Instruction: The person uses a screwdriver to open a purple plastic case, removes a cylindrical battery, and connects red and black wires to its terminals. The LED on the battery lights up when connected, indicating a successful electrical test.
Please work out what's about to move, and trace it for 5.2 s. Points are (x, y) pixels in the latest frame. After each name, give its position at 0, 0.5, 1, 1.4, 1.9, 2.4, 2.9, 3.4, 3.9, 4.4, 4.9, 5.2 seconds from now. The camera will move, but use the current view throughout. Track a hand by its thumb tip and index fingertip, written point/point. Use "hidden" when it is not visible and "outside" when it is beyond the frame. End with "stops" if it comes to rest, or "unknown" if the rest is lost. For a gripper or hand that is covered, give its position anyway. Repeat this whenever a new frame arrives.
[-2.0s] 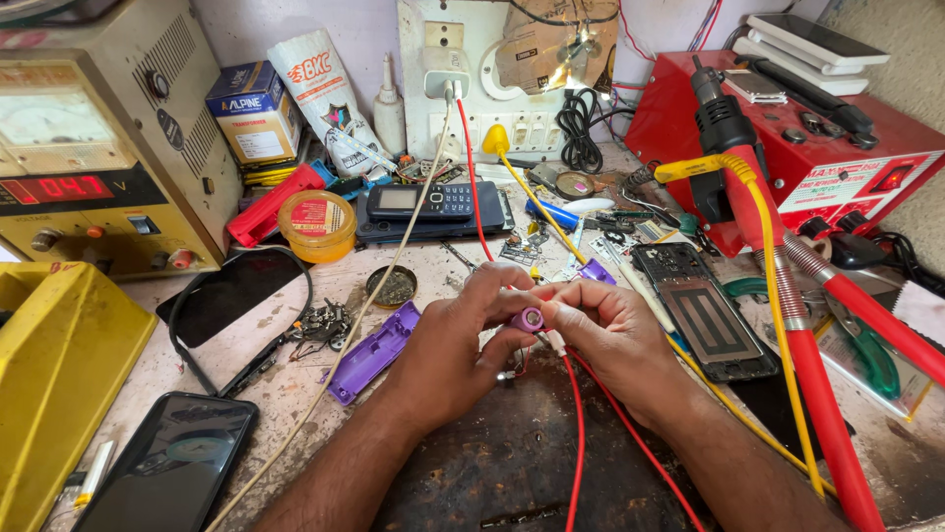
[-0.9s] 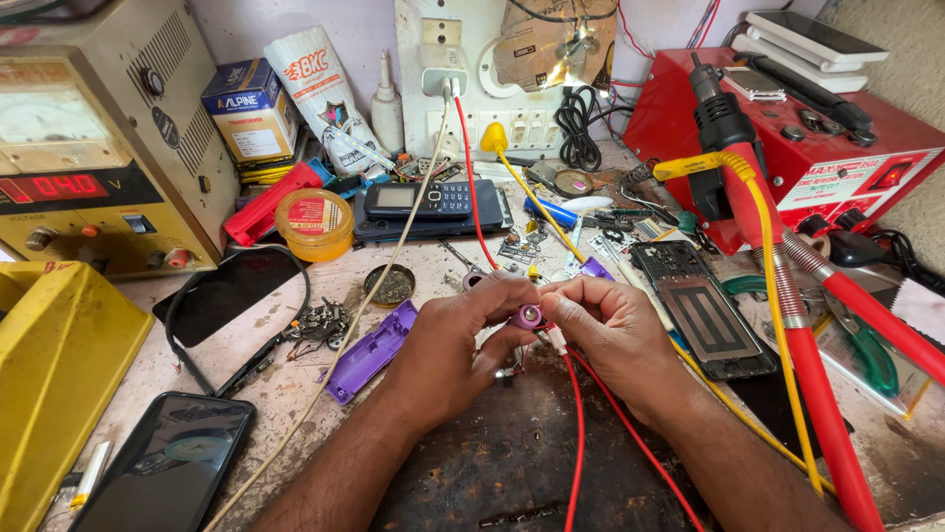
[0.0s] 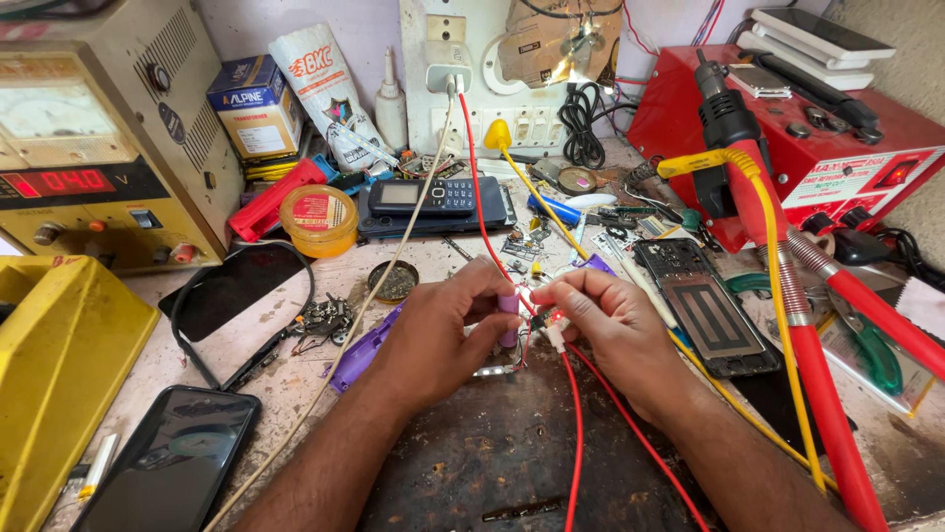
purple cylindrical battery: (508, 319) (511, 333) (497, 320) (484, 311) (476, 326) (476, 332) (470, 332) (474, 326) (461, 315) (479, 301) (497, 301) (489, 305)
small green circuit board with wires: (543, 316) (548, 301) (535, 299) (546, 309) (520, 296) (504, 280) (500, 276) (502, 272) (504, 263) (545, 260) (530, 260) (520, 275)
red charging cable: (628, 418) (626, 414) (619, 410) (618, 412) (635, 431) (638, 438) (612, 398) (613, 398) (579, 359) stops
left hand: (515, 321)/(505, 305) (521, 329)/(515, 314) (513, 307)/(496, 293) (497, 294)/(480, 280) (501, 297)/(489, 279) (499, 291)/(500, 300) (496, 286)/(496, 295) (500, 281)/(501, 290) (497, 274)/(496, 275) (495, 267)/(497, 264) (498, 261)/(509, 260) (492, 266)/(497, 276)
right hand: (558, 291)/(539, 297) (559, 307)/(557, 252) (548, 308)/(554, 267) (541, 343)/(553, 268) (531, 321)/(540, 298) (512, 316)/(516, 288) (511, 314)/(514, 286) (510, 305)/(514, 281) (533, 269)/(531, 241) (572, 237)/(564, 236) (562, 256)/(567, 250) (545, 284)/(552, 275)

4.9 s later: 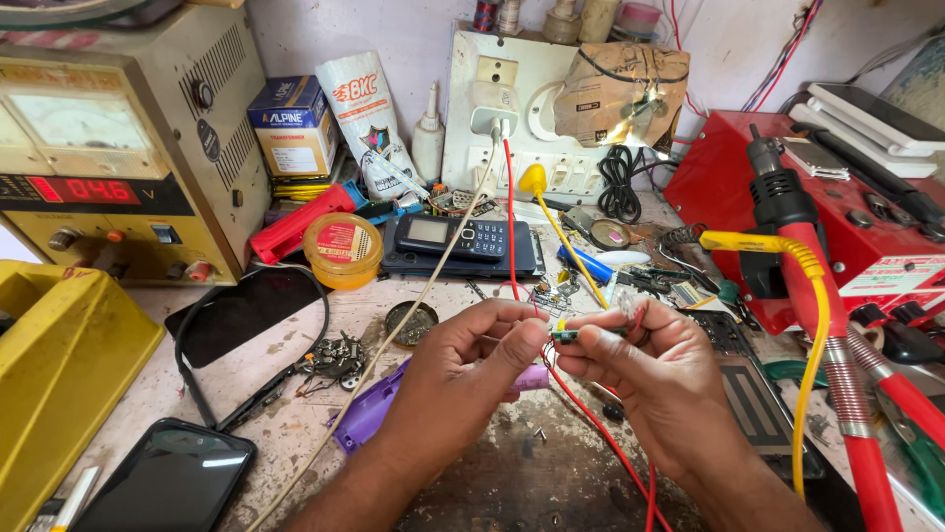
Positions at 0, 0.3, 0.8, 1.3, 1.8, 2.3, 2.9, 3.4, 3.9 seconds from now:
purple cylindrical battery: (524, 378) (515, 381) (517, 427) (512, 427) (516, 435) (522, 462) hidden hidden (538, 430)
small green circuit board with wires: (563, 335) (550, 351) (559, 359) (560, 355) (557, 350) (530, 354) (499, 326) (512, 345) (537, 374)
left hand: (531, 337)/(540, 333) (523, 339)/(526, 349) (521, 374)/(521, 364) (522, 377)/(522, 371) (528, 387)/(526, 378) (530, 396)/(512, 396) (521, 372)/(499, 375) (535, 378)/(533, 322) (549, 410)/(551, 353)
right hand: (596, 334)/(602, 328) (576, 363)/(584, 355) (570, 370)/(571, 350) (567, 368)/(565, 336) (568, 360)/(558, 312) (547, 359)/(545, 299) (621, 350)/(626, 345) (640, 341)/(636, 334) (678, 400)/(683, 390)

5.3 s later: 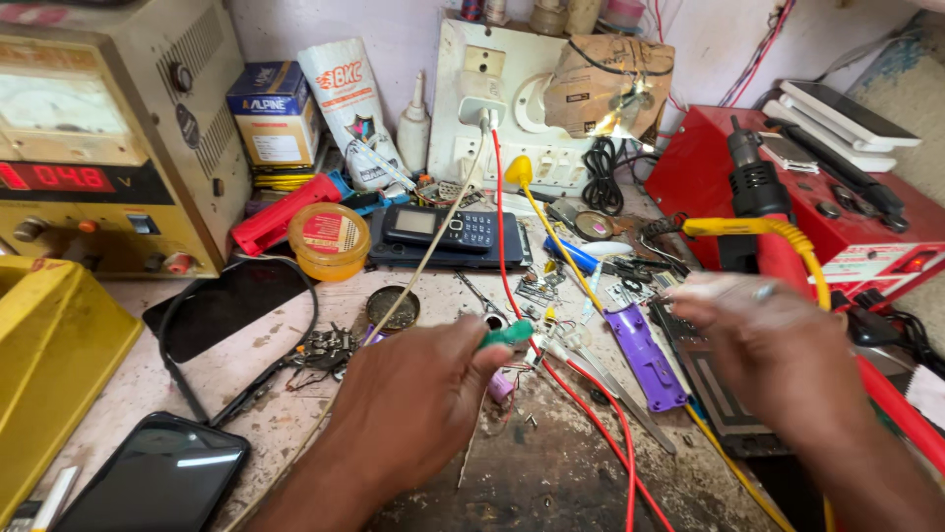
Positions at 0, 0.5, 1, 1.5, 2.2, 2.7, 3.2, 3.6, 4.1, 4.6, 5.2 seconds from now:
small green circuit board with wires: hidden hidden hidden hidden hidden hidden hidden (541, 335) (547, 381) (523, 338) (520, 378)
green-handled screwdriver: (506, 337) (545, 352) (552, 355) (555, 360) (565, 369) (573, 358) (717, 334) (664, 479) (646, 399) (624, 393) (667, 395)
metal screwdriver shaft: hidden (680, 291) (661, 311) (644, 330) (647, 335) (665, 313) (670, 255) hidden hidden hidden (596, 361)
purple plastic case half: (372, 337) (364, 388) stops
left hand: (502, 356)/(473, 361) (547, 364)/(535, 368) (552, 370)/(539, 380) (552, 372)/(551, 379) (557, 383)/(531, 401) (579, 392)/(558, 373) (553, 389)/(553, 322) (530, 361)/(526, 319) (518, 380)/(530, 368) (527, 346)/(533, 329) (523, 369)/(537, 363)
right hand: (674, 317)/(652, 288) (685, 297)/(685, 276) (636, 328)/(641, 309) (662, 330)/(638, 323) (641, 345)/(624, 337) (625, 343)/(607, 323) (700, 324)/(690, 272) (609, 445)/(613, 426) (575, 400)/(588, 382) (544, 362)/(564, 354) (566, 361)/(560, 339)

